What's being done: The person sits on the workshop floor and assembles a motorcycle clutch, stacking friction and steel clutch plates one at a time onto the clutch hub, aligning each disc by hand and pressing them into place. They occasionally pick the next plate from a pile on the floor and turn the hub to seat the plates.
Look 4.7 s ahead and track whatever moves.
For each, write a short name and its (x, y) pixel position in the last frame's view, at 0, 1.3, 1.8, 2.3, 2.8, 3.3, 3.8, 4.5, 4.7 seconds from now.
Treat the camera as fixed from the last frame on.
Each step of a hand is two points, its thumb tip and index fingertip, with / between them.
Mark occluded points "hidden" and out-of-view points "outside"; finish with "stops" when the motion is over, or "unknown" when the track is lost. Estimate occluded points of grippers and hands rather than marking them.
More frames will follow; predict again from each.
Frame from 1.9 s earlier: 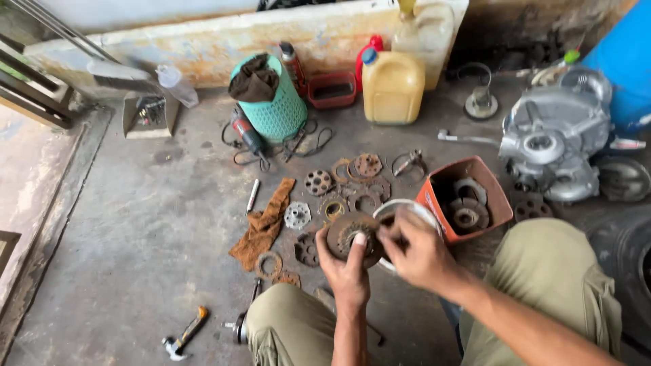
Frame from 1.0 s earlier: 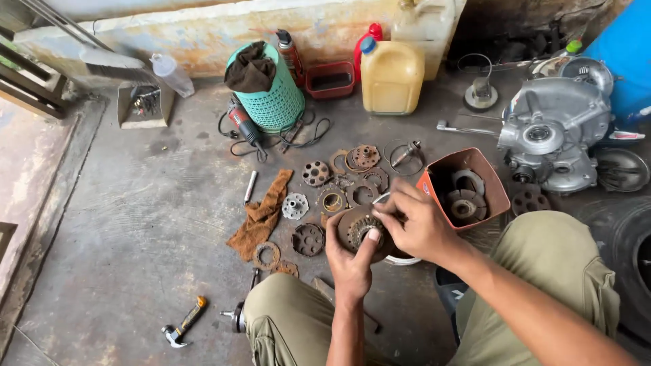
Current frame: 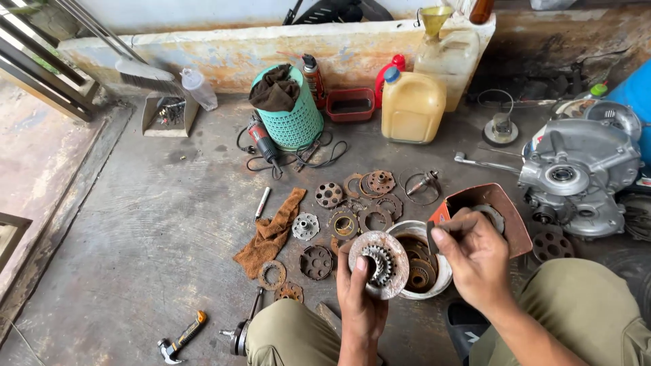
rusty clutch hub with gear: (378, 264) (378, 257) (381, 266) (379, 264) (390, 267) (385, 262) (393, 270) stops
small dark piece of sandpaper: (435, 234) (409, 240) (408, 247) (410, 249) (419, 251) (419, 252) (418, 249) (417, 252) (422, 259)
left hand: (361, 261)/(364, 242) (387, 258)/(361, 238) (390, 268)/(366, 242) (390, 267)/(365, 243) (405, 266)/(379, 240) (403, 263)/(376, 236) (413, 272)/(386, 242) (417, 279)/(392, 247) (416, 276)/(391, 243)
right hand: (436, 239)/(442, 233) (400, 243)/(410, 245) (401, 249)/(409, 251) (404, 255)/(410, 254) (408, 258)/(425, 261) (411, 256)/(422, 261) (408, 255)/(424, 259) (408, 256)/(421, 258) (413, 263)/(426, 266)

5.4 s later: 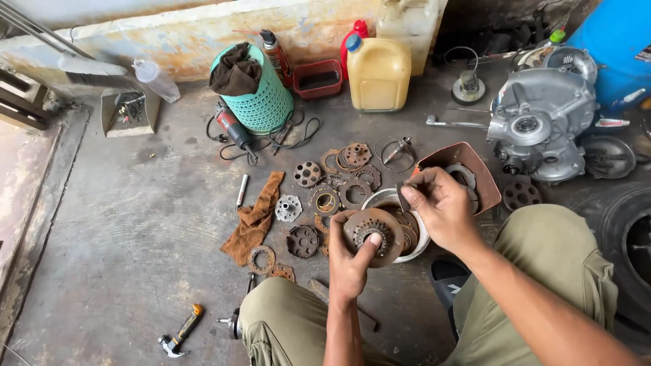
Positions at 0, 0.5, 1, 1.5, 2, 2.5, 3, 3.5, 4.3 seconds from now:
rusty clutch hub with gear: (372, 237) (362, 230) (356, 220) (356, 218) (360, 223) (359, 229) (358, 230) (358, 229) (363, 226)
small dark piece of sandpaper: (406, 195) (402, 200) (392, 203) (387, 211) (387, 205) (381, 205) (381, 211) (386, 214) (389, 209)
left hand: (374, 240)/(359, 216) (354, 227)/(346, 210) (349, 222)/(342, 206) (358, 222)/(344, 207) (374, 220)/(362, 204) (378, 228)/(367, 222) (375, 230)/(365, 224) (366, 230)/(363, 217) (372, 230)/(367, 217)
right hand: (405, 196)/(410, 185) (403, 199)/(406, 191) (396, 204)/(397, 195) (384, 215)/(388, 208) (381, 207)/(390, 210) (371, 206)/(385, 210) (370, 213)/(387, 217) (383, 218)/(395, 222) (385, 213)/(399, 215)

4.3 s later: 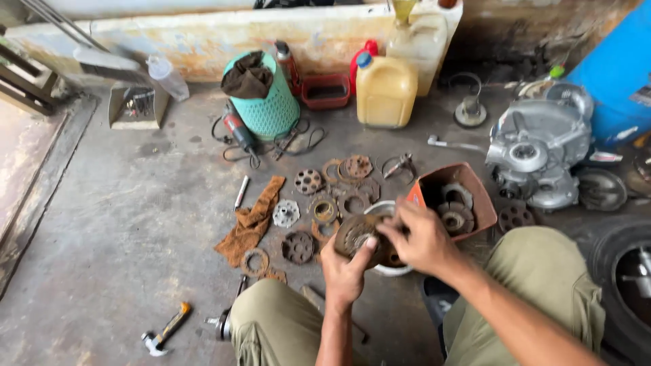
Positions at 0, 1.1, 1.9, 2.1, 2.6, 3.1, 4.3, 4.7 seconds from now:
rusty clutch hub with gear: (360, 240) (369, 251) (364, 240) (359, 236) (354, 225) (346, 223) (352, 227) (350, 236)
small dark piece of sandpaper: (387, 225) (386, 222) (411, 202) (401, 215) (386, 225) (374, 233) (370, 257) hidden
left hand: (370, 244)/(365, 231) (381, 256)/(374, 246) (360, 244)/(354, 223) (364, 242)/(347, 223) (350, 229)/(332, 206) (343, 230)/(336, 212) (346, 229)/(333, 212) (346, 234)/(332, 216)
right hand: (383, 228)/(397, 231) (378, 228)/(397, 229) (411, 200)/(419, 200) (401, 213)/(406, 209) (381, 230)/(391, 221) (376, 245)/(369, 233) (376, 266)/(368, 257) (380, 265)/(372, 255)

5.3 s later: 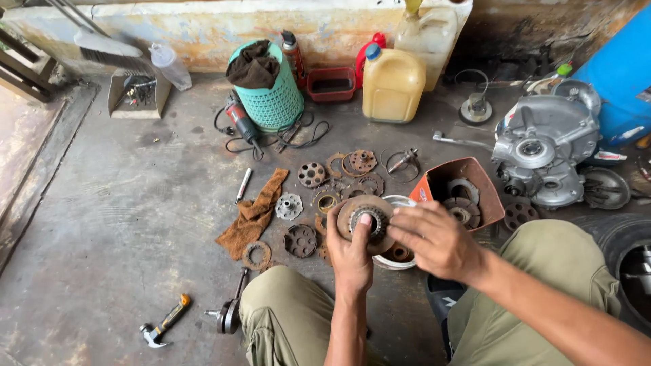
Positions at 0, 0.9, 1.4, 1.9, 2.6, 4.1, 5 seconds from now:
left hand: (371, 218)/(353, 202) (369, 220)/(363, 203) (375, 219)/(366, 205) (370, 216)/(358, 207) (370, 214)/(360, 207) (369, 215)/(356, 206) (370, 215)/(352, 206)
right hand: (417, 231)/(387, 229) (407, 242)/(384, 244) (422, 231)/(385, 235) (414, 232)/(394, 233) (422, 237)/(394, 237) (408, 252)/(385, 252) (409, 250)/(384, 251)

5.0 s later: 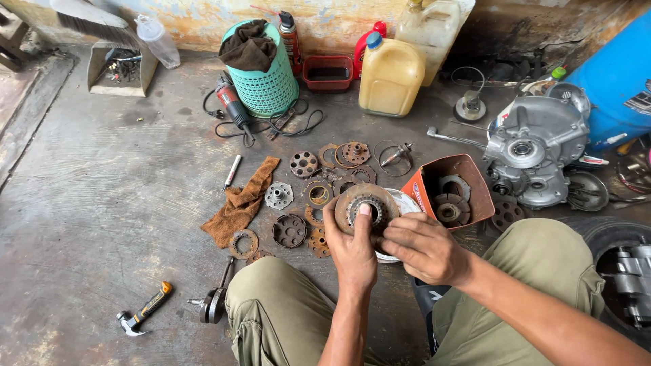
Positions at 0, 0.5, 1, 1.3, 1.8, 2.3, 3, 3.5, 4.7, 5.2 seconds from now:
left hand: (366, 208)/(347, 198) (362, 208)/(341, 199) (364, 208)/(340, 198) (364, 206)/(341, 196) (363, 206)/(338, 196) (362, 206)/(338, 195) (365, 210)/(344, 196) (369, 212)/(350, 198) (370, 216)/(351, 196) (373, 224)/(356, 202)
right hand: (403, 245)/(378, 244) (401, 245)/(379, 242) (409, 234)/(387, 229) (407, 241)/(386, 234) (401, 245)/(385, 238) (395, 245)/(380, 241) (403, 238)/(384, 238) (411, 233)/(394, 228) (413, 224)/(395, 221) (413, 229)/(399, 212)

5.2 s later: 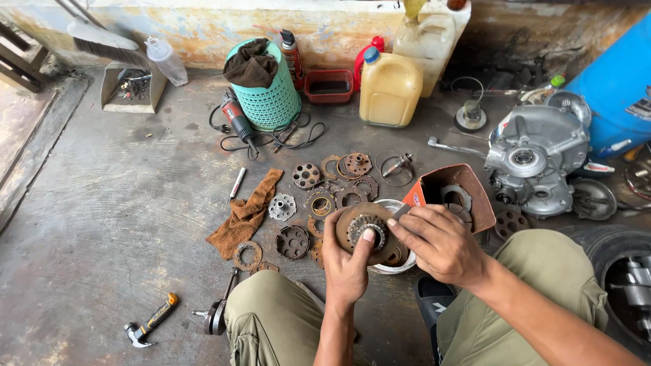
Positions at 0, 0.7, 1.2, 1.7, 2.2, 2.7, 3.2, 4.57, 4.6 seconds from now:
rusty clutch hub with gear: (366, 233) (368, 233) (344, 222) (351, 215) (353, 217) (360, 216) (360, 227) stops
small dark piece of sandpaper: (401, 212) (405, 203) (408, 196) (385, 205) (381, 197) hidden hidden hidden hidden
left hand: (369, 233)/(352, 212) (371, 234)/(356, 212) (335, 222)/(321, 204) (330, 220)/(332, 198) (330, 219)/(336, 201) (320, 215)/(334, 186) (318, 222)/(335, 204) (319, 231)/(333, 213) (320, 231)/(334, 213)
right hand: (409, 238)/(394, 222) (404, 232)/(391, 216) (419, 200)/(406, 192) (399, 213)/(388, 209) (398, 207)/(391, 195) (394, 224)/(379, 225) (391, 238)/(375, 235) (370, 254)/(359, 251) (366, 256)/(354, 252)

